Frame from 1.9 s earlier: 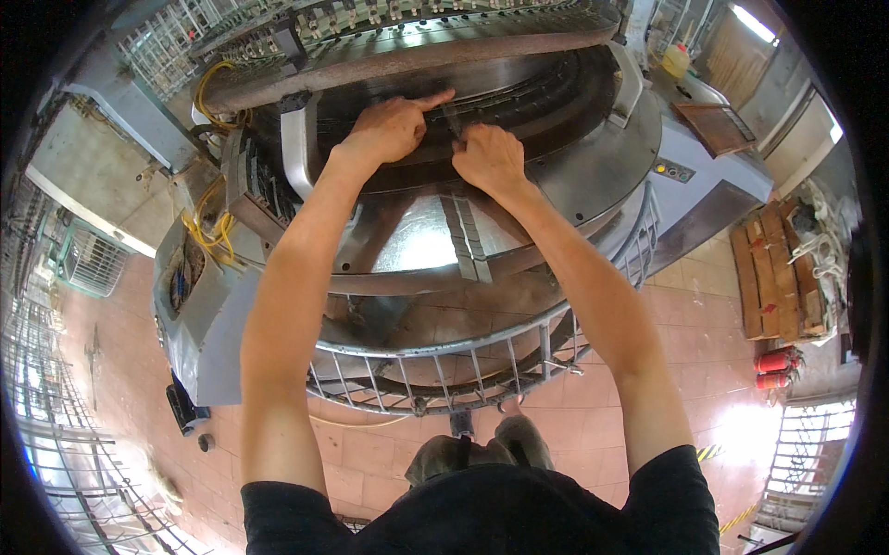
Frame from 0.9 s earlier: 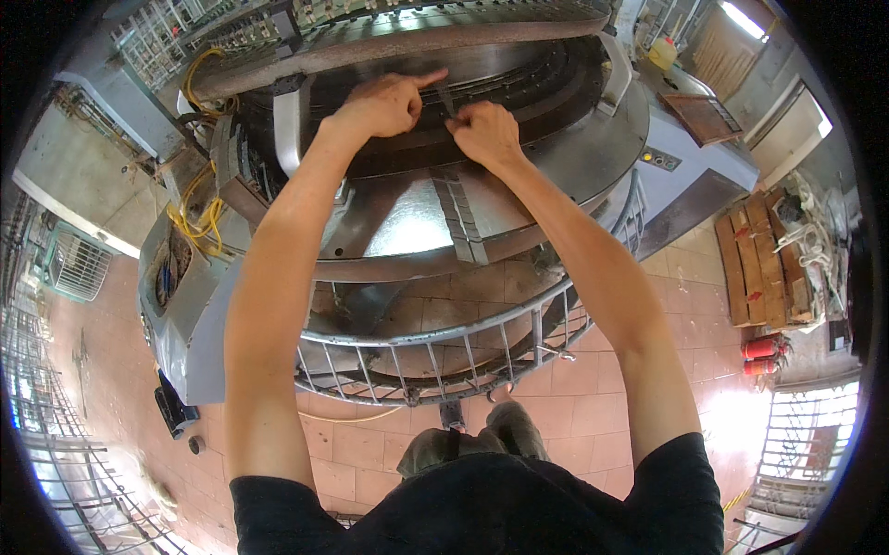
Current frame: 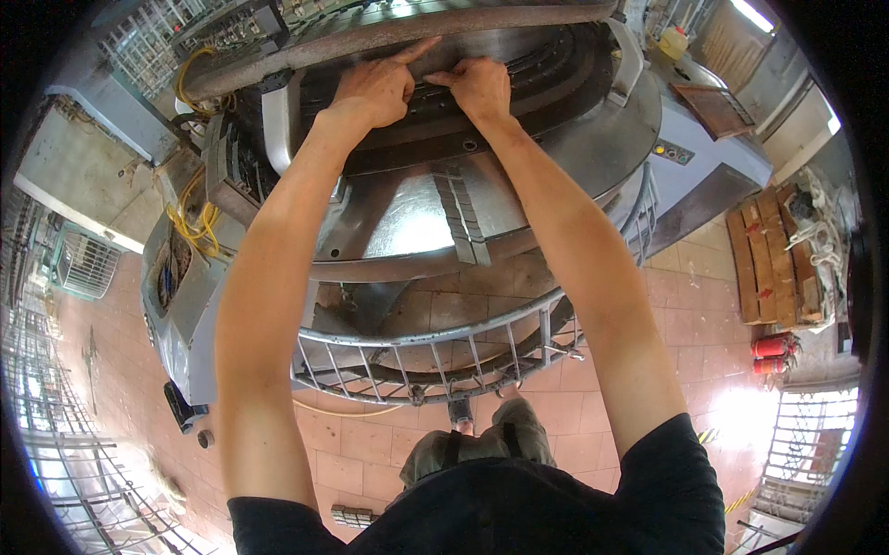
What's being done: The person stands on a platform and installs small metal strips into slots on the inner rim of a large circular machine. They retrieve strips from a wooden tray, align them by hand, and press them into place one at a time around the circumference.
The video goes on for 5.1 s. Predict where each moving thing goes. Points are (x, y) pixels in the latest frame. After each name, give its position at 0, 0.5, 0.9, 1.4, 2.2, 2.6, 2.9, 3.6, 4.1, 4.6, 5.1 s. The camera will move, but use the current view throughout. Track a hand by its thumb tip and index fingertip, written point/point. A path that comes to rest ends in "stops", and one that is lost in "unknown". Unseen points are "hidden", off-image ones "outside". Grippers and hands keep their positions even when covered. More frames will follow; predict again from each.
strip of metal needles: (468, 218) (468, 218) (468, 218) (468, 218) (468, 218) (467, 216) (471, 197) (506, 129) (564, 290) (540, 315) (508, 291)
left hand: (387, 98)/(433, 60) (394, 108)/(427, 66) (395, 112)/(415, 98) (392, 114)/(411, 103) (397, 110)/(417, 94) (443, 200)/(451, 179) (437, 191)/(435, 167) (511, 156)/(505, 138) (574, 304)/(570, 276) (548, 323)/(544, 297) (517, 307)/(509, 285)
right hand: (426, 78)/(457, 81) (419, 81)/(456, 85) (429, 72)/(429, 75) (437, 72)/(436, 73) (472, 96)/(469, 102) (473, 239)/(482, 233) (487, 232)/(496, 222) (535, 138)/(531, 92) (567, 240)/(555, 238) (539, 281)/(533, 277) (487, 263)/(492, 268)

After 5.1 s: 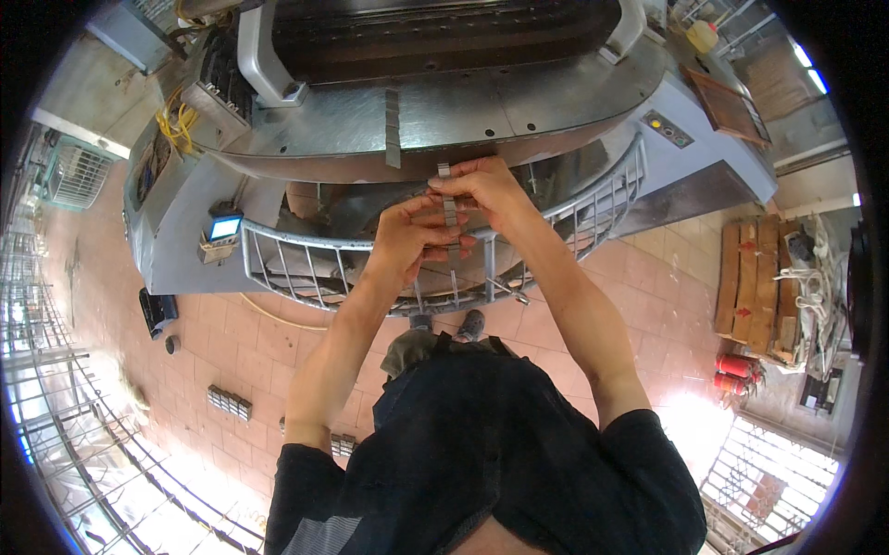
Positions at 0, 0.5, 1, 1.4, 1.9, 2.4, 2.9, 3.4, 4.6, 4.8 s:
strip of metal needles: (450, 212) (479, 217) (413, 44) (412, 23) (404, 11) hidden hidden hidden hidden hidden
left hand: (453, 228)/(452, 206) (486, 240)/(489, 210) (435, 52)/(431, 40) (411, 13)/(408, 12) (409, 1)/outside (402, 23)/(426, 8) (398, 23)/(422, 8) (400, 23)/(423, 8) (404, 29)/(424, 16) (404, 30)/(424, 17)
right hand: (431, 179)/(437, 186) (483, 185)/(480, 167) (447, 93)/(449, 76) (433, 54)/(436, 54) (450, 38)/(455, 45) stops

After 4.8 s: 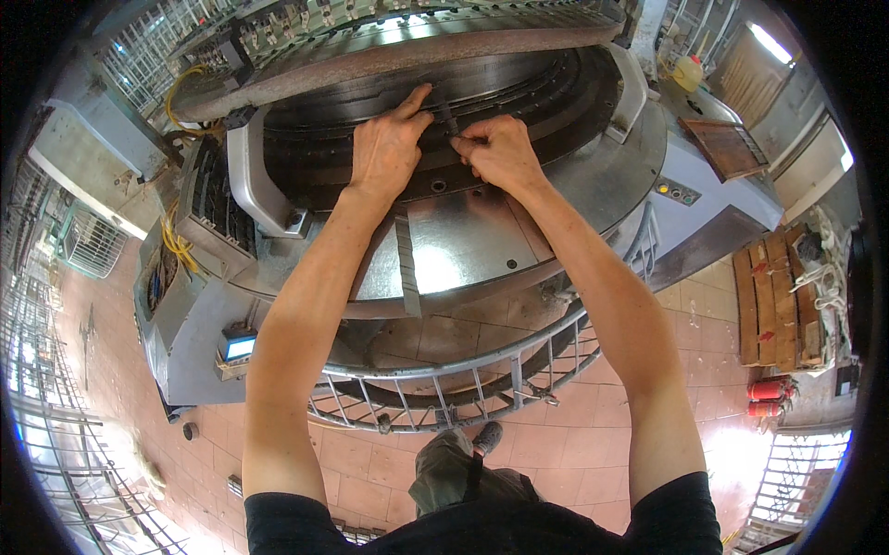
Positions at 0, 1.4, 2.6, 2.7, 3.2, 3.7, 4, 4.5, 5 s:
strip of metal needles: hidden hidden hidden (413, 121) (400, 158) (399, 159) (400, 159) (416, 110) (429, 127)
left hand: (404, 137)/(424, 120) (399, 122)/(423, 103) (383, 129)/(401, 115) (390, 132)/(402, 120) (399, 122)/(411, 114) (396, 124)/(406, 115) (397, 122)/(405, 116) (417, 101)/(417, 92) (417, 108)/(415, 104)
right hand: (456, 145)/(460, 144) (448, 151)/(457, 155) (420, 105)/(451, 109) (419, 104)/(453, 110) (423, 103)/(452, 112) (430, 95)/(421, 94) (430, 93)/(421, 92) (440, 148)/(446, 143) (470, 139)/(471, 145)

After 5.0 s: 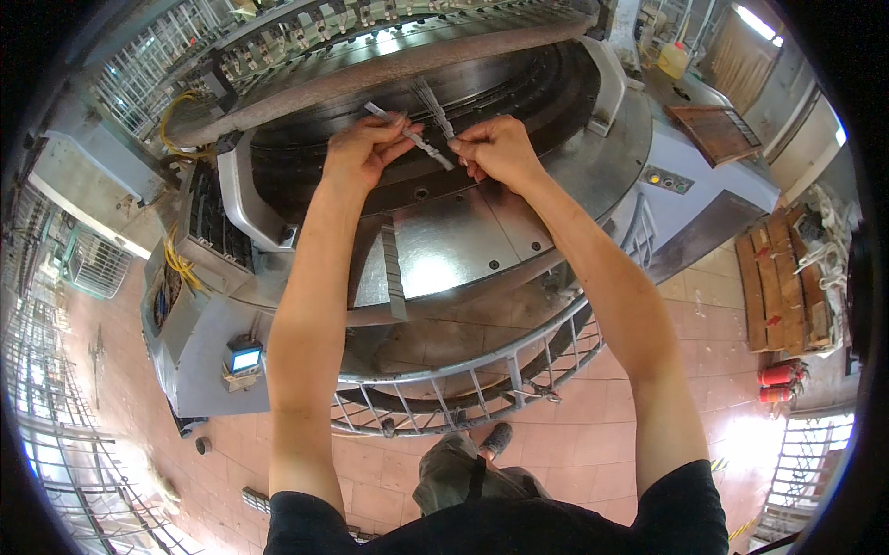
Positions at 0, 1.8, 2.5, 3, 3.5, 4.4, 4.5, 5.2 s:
left hand: (398, 118)/(396, 115) (395, 136)/(408, 127) (397, 136)/(410, 128) stops

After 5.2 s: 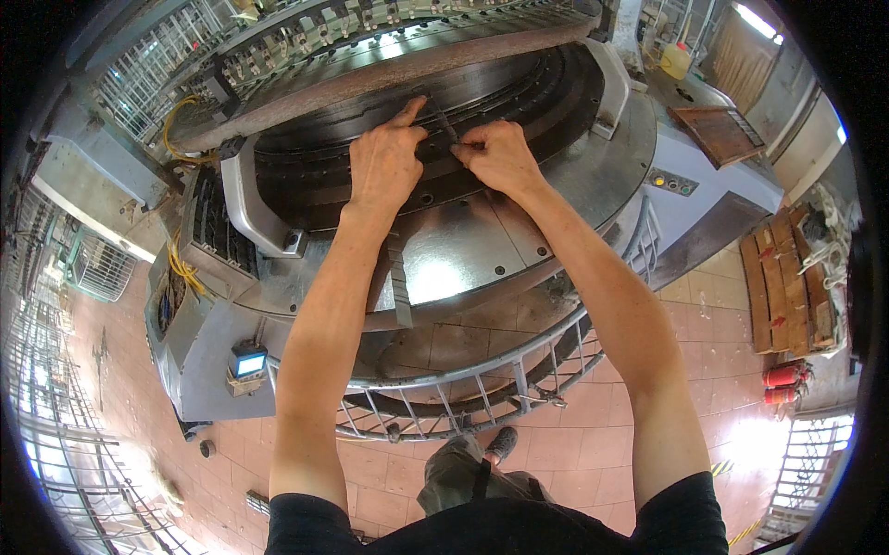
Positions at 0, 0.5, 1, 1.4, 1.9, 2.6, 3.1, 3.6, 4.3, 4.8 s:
small strip of metal needles: (446, 123) (447, 124) (446, 125) (447, 128) (434, 132) (446, 130) (430, 118) (427, 109) hidden hidden
left hand: (406, 144)/(417, 136) (406, 145)/(419, 137) (403, 151)/(420, 140) (404, 151)/(422, 139) (398, 150)/(415, 140) (396, 142)/(426, 99) (393, 143)/(425, 110) (384, 143)/(417, 100) (377, 141)/(402, 107) (404, 137)/(411, 130)
right hand: (457, 148)/(464, 147) (456, 147)/(462, 143) (456, 147)/(462, 143) (456, 148)/(462, 145) (447, 152)/(450, 153) (456, 155)/(465, 157) (448, 149)/(453, 155) (436, 136)/(442, 136) (414, 117)/(441, 115) (412, 112)/(447, 123)

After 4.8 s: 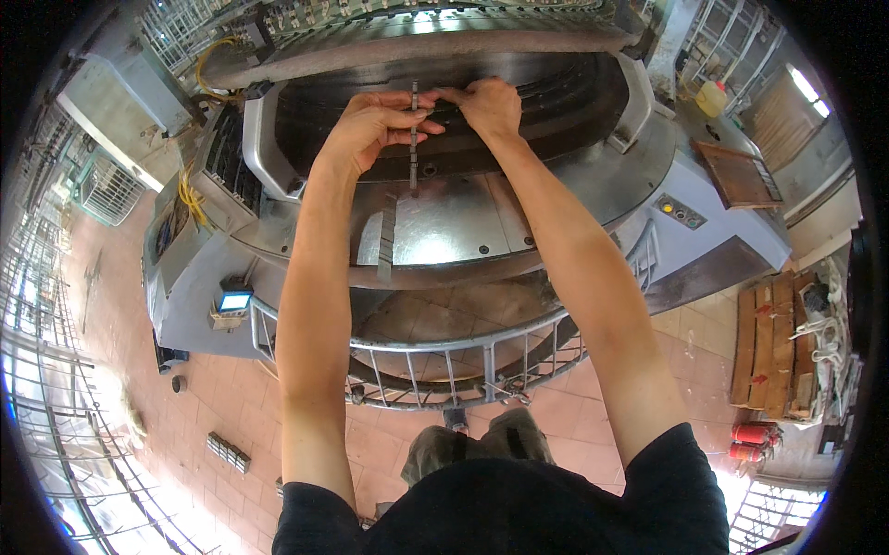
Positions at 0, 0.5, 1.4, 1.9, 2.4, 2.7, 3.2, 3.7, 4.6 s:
strip of metal needles: (414, 136) (421, 131) (477, 99) stops
left hand: (423, 110)/(431, 104) (416, 108)/(424, 100) (455, 109)/(454, 94) (448, 114)/(452, 96) (448, 114)/(454, 97) (448, 115)/(454, 99) stops
right hand: (438, 90)/(470, 106) (447, 90)/(441, 84) (481, 129)/(486, 136) (483, 126)/(488, 133) stops

